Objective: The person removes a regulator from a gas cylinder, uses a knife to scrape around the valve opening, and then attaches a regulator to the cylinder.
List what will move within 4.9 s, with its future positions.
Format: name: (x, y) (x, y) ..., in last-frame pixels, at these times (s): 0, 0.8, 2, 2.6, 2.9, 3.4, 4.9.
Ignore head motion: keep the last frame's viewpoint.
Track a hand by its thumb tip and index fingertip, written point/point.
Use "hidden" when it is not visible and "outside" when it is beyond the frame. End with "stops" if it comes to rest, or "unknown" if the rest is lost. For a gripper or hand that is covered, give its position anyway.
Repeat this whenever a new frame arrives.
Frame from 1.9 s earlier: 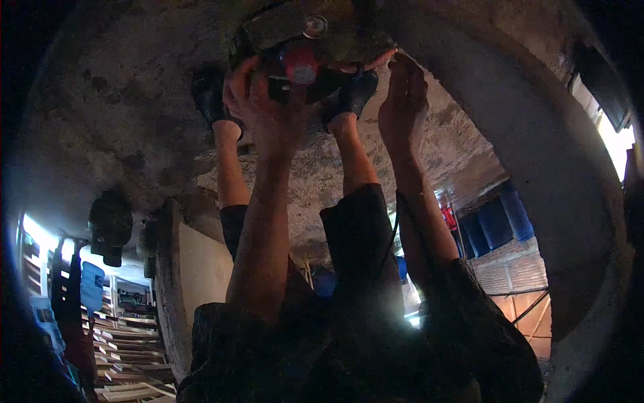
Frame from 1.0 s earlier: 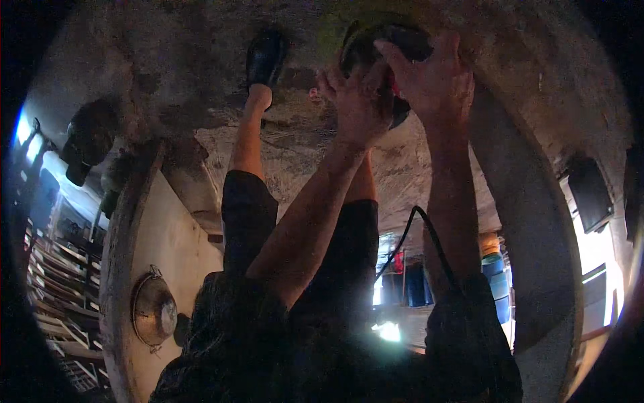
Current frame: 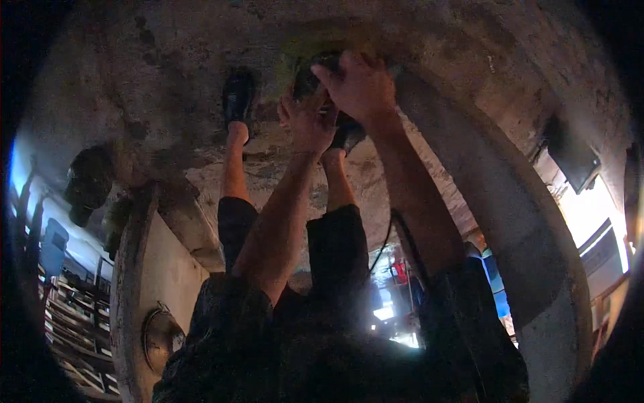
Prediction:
gas regulator with red cap and gauge: (332, 86) (340, 93) (334, 88) (337, 86) (330, 83) (338, 84) (348, 82)
left hand: (343, 104)/(336, 87) (340, 107)/(332, 82) (350, 108)/(338, 86) (359, 110)/(341, 86) (354, 106)/(334, 81) (345, 104)/(335, 81) (340, 112)/(326, 81)
right hand: (328, 65)/(356, 53) (379, 111)/(386, 109) (322, 73)/(359, 49) (333, 74)/(366, 54) (325, 70)/(360, 53) (331, 78)/(353, 60) (409, 109)/(423, 102)

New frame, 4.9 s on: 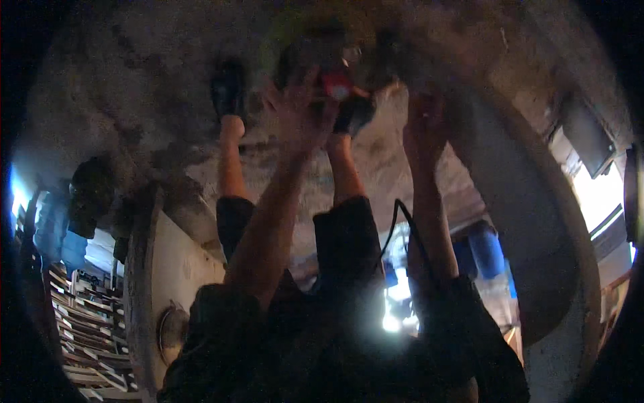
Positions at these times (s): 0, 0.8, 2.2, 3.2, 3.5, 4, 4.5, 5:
gas regulator with red cap and gauge: (335, 80) (335, 80) (335, 80) (335, 80) (335, 80) (348, 59) (340, 58) (335, 60)
left hand: (345, 97)/(326, 63) (278, 112)/(266, 91) (309, 125)/(297, 97) (345, 124)/(319, 90) (347, 123)/(320, 88) (367, 121)/(326, 77) (362, 120)/(319, 80) (348, 117)/(318, 83)
right hand: (422, 92)/(437, 84) outside (417, 93)/(405, 70) (387, 87)/(393, 71) (382, 93)/(391, 75) (368, 50)/(380, 46) (340, 53)/(362, 44) (320, 49)/(362, 9)

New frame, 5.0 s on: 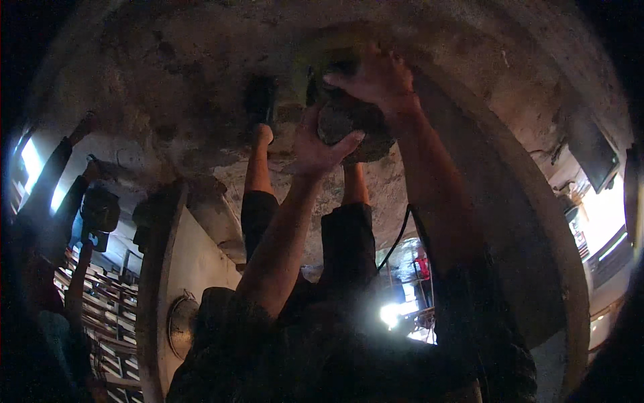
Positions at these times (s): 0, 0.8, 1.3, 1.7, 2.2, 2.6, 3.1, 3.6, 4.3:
left hand: (353, 133)/(331, 105) (381, 135)/(351, 96) (371, 133)/(344, 99) (370, 128)/(341, 96) (371, 133)/(343, 98) (367, 121)/(340, 100) (358, 126)/(329, 99) (369, 136)/(335, 100) (356, 106)/(324, 92)
right hand: (332, 77)/(366, 43) (342, 69)/(351, 49) (345, 71)/(350, 51) (374, 71)/(386, 54) (415, 111)/(402, 101) (411, 98)/(391, 93) (417, 96)/(390, 91) (421, 101)/(396, 94) (416, 96)/(397, 88)

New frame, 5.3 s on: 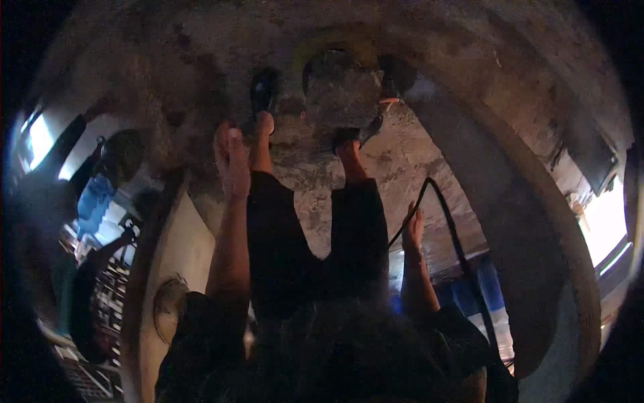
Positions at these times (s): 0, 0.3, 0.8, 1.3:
left hand: (229, 137)/(218, 131) (224, 200)/(232, 198) (273, 148)/(271, 156) (264, 148)/(255, 150)
right hand: (401, 203)/(407, 200) (425, 207)/(430, 202) (429, 222)/(432, 216) (432, 221)/(434, 215)

